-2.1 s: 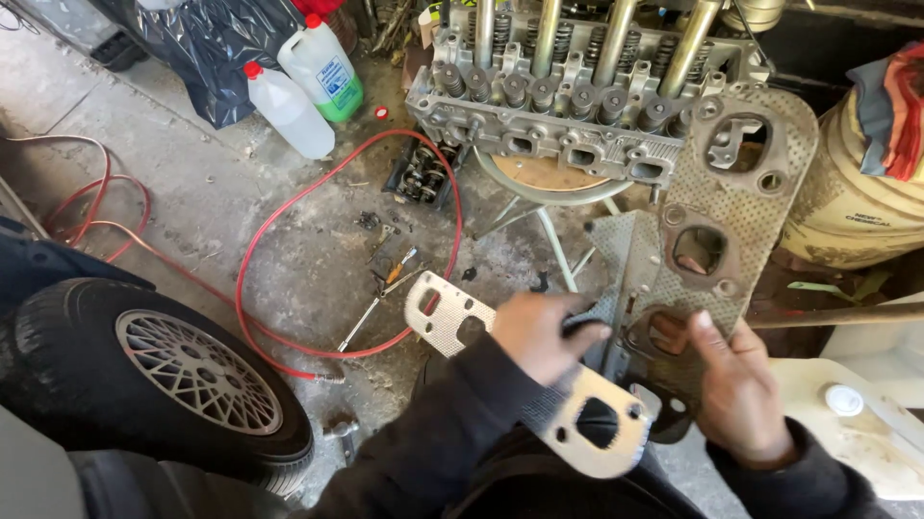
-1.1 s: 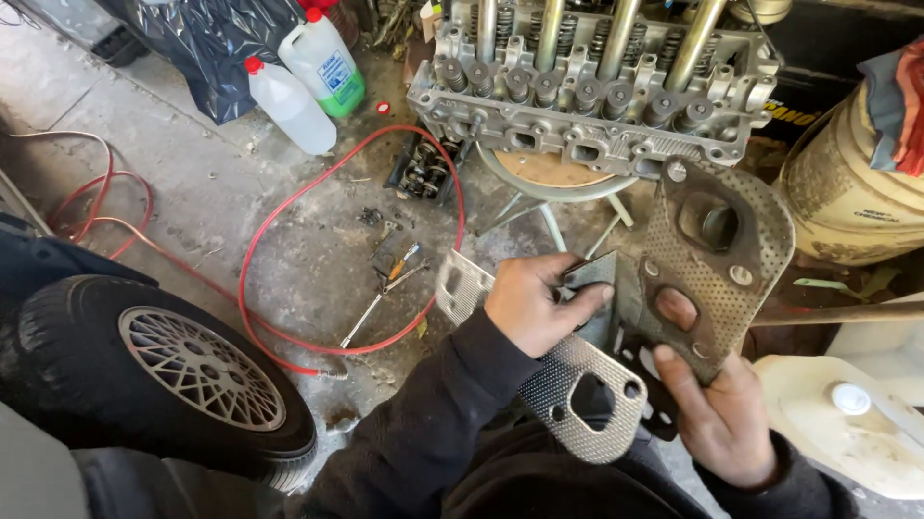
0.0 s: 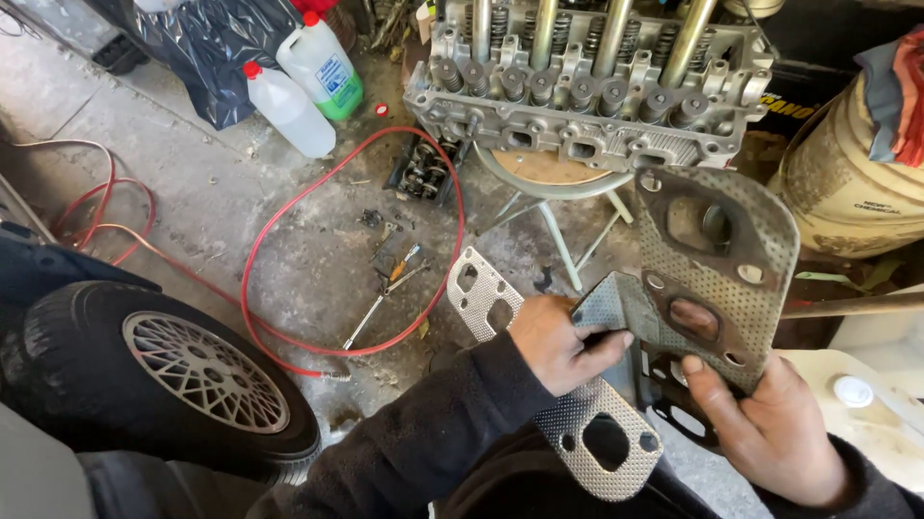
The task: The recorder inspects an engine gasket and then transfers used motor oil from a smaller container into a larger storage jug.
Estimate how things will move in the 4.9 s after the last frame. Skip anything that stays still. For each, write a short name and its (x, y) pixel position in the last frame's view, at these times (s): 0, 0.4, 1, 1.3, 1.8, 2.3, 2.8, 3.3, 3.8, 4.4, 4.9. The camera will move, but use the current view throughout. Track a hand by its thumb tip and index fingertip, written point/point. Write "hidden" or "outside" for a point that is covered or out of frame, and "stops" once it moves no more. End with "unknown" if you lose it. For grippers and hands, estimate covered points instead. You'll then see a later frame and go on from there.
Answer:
old dark gasket with heat shield: (693, 306) (671, 318) (717, 287) (703, 292) (703, 287) (676, 272) (575, 215) (555, 191) (555, 177) (560, 174) (560, 187)
new silver perforated gasket: (556, 375) (553, 371) (547, 363) (551, 357) (552, 354) (555, 399) (594, 331) (575, 304) (583, 278) (586, 280) (568, 297)
left hand: (626, 344)/(608, 343) (621, 338)/(601, 339) (626, 337)/(605, 326) (632, 335)/(599, 331) (637, 329)/(610, 318) (611, 352)/(607, 349) (597, 277)/(603, 285) (589, 231)/(592, 248) (589, 220)/(597, 230) (594, 215)/(598, 232) (591, 234)/(595, 252)
right hand: (690, 367)/(685, 317) (667, 373)/(666, 331) (707, 346)/(710, 284) (691, 352)/(692, 294) (682, 337)/(689, 287) (685, 317)/(687, 265) (659, 265)/(679, 253) (633, 203)/(656, 187) (663, 209)/(677, 201) (668, 204)/(678, 201) (666, 230)/(681, 229)

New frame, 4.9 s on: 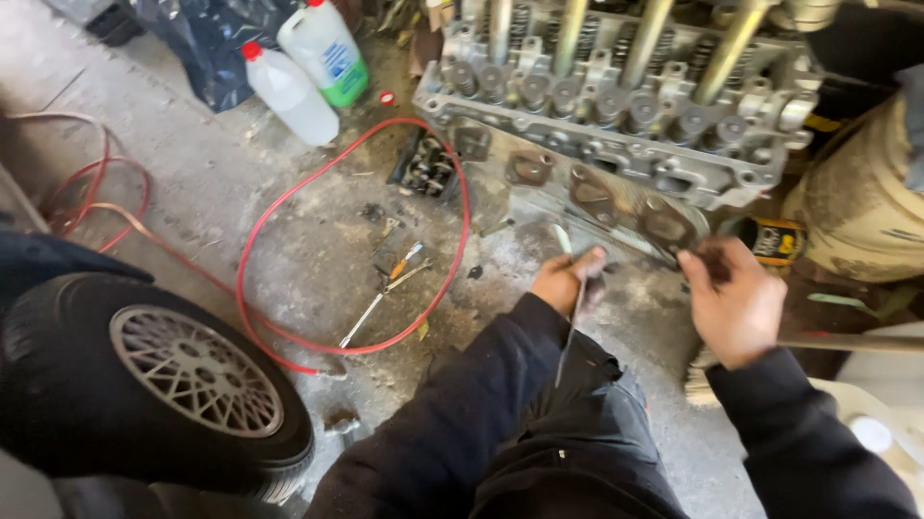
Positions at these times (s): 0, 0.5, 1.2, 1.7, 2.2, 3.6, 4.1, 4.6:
old dark gasket with heat shield: (570, 199) (567, 290) (709, 337) (673, 266) stops
new silver perforated gasket: (575, 317) (544, 408) (557, 382) (550, 312) (566, 279) (573, 162) stops
left hand: (602, 251)/(606, 270) (581, 342)/(576, 367) (549, 310)/(566, 338) (488, 265)/(499, 263) (460, 252)/(438, 236) (453, 149)/(443, 142) (448, 145)/(440, 139) (453, 137)/(446, 137)
right hand: (685, 254)/(702, 253) (657, 363)/(667, 358) (742, 406)/(738, 391) (656, 368)/(629, 345) (671, 340)/(668, 324) (692, 197)/(710, 193) (688, 197)/(704, 194) (697, 198)/(714, 203)

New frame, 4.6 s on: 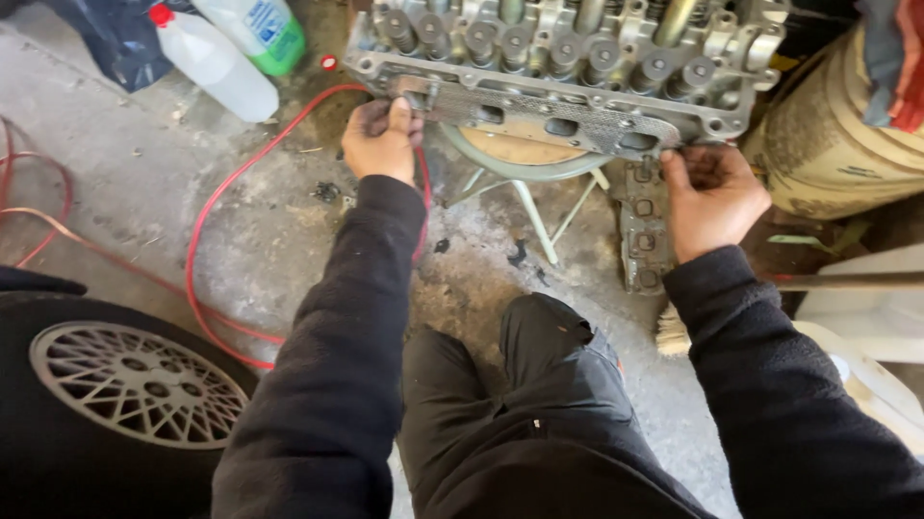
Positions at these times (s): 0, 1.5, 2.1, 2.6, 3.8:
old dark gasket with heat shield: (644, 226) (633, 291) (645, 283) (650, 327) (672, 259)
new silver perforated gasket: (534, 121) (556, 130) stops
left hand: (400, 102)/(393, 103) (420, 385)/(410, 379) (453, 365)/(449, 359) (501, 308)/(493, 286) (470, 371)/(468, 366)
right hand: (672, 154)/(690, 158) (621, 304)/(615, 297) (643, 325)/(643, 322) (756, 393)/(746, 382) (673, 325)/(668, 320)

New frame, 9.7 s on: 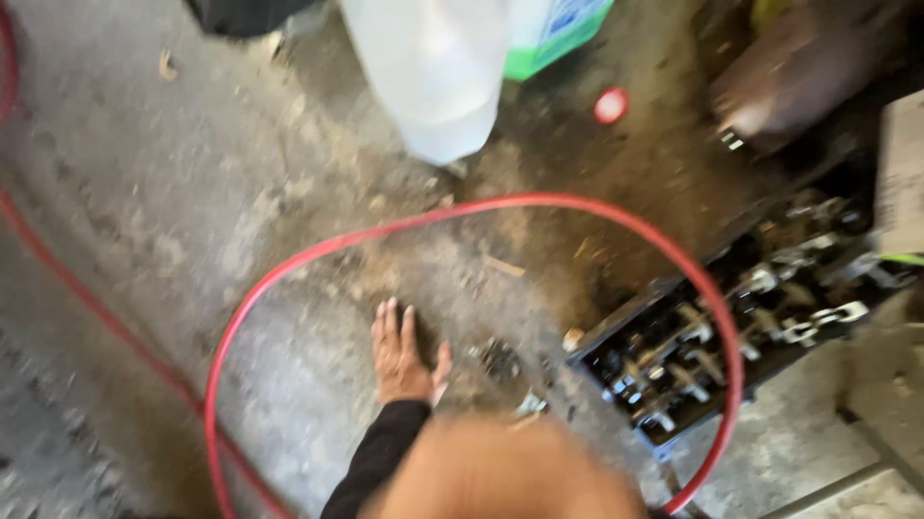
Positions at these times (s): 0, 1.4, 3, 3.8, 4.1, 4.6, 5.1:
black and lime green cardboard box: (898, 180) hidden hidden (559, 184) stops
bin lined with a black bag: (245, 14) (245, 14) (245, 14) outside outside (97, 112) (172, 198)
left hand: (443, 346)/(407, 310) (446, 344)/(411, 309) (477, 337)/(436, 301) (496, 328)/(454, 295) (502, 328)/(459, 292) (493, 319)/(449, 290) (480, 337)/(442, 313)

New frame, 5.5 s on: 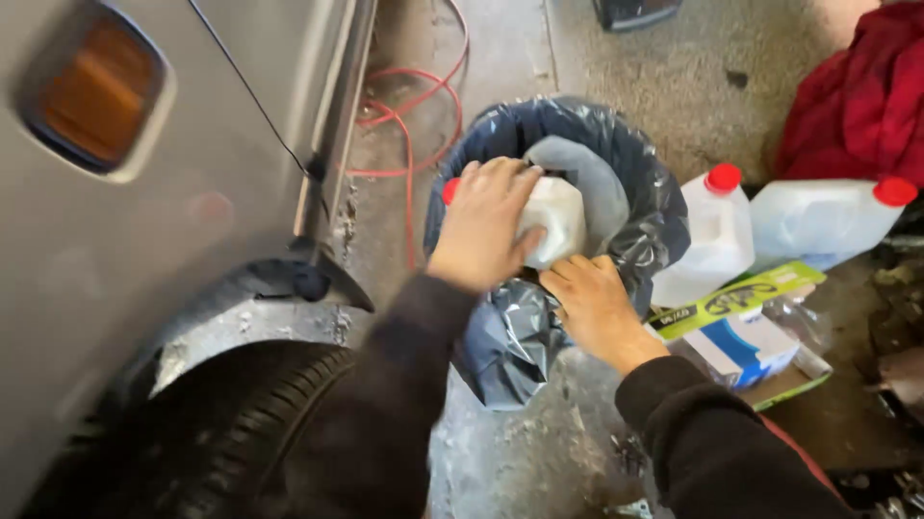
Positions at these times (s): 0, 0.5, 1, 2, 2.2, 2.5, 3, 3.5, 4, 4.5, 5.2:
bin lined with a black bag: (556, 245) (566, 264) (589, 267) (542, 194) stops
cut-open white jug with red cap: (531, 219) (532, 127) (523, 182) outside outside outside outside outside outside outside outside
left hand: (538, 238)/(529, 198) (466, 70)/(449, 54) (426, 244)/(432, 247) outside outside outside outside outside outside outside outside
right hand: (558, 309)/(543, 281) (564, 314)/(555, 290) (572, 305)/(573, 270) outside outside outside unknown

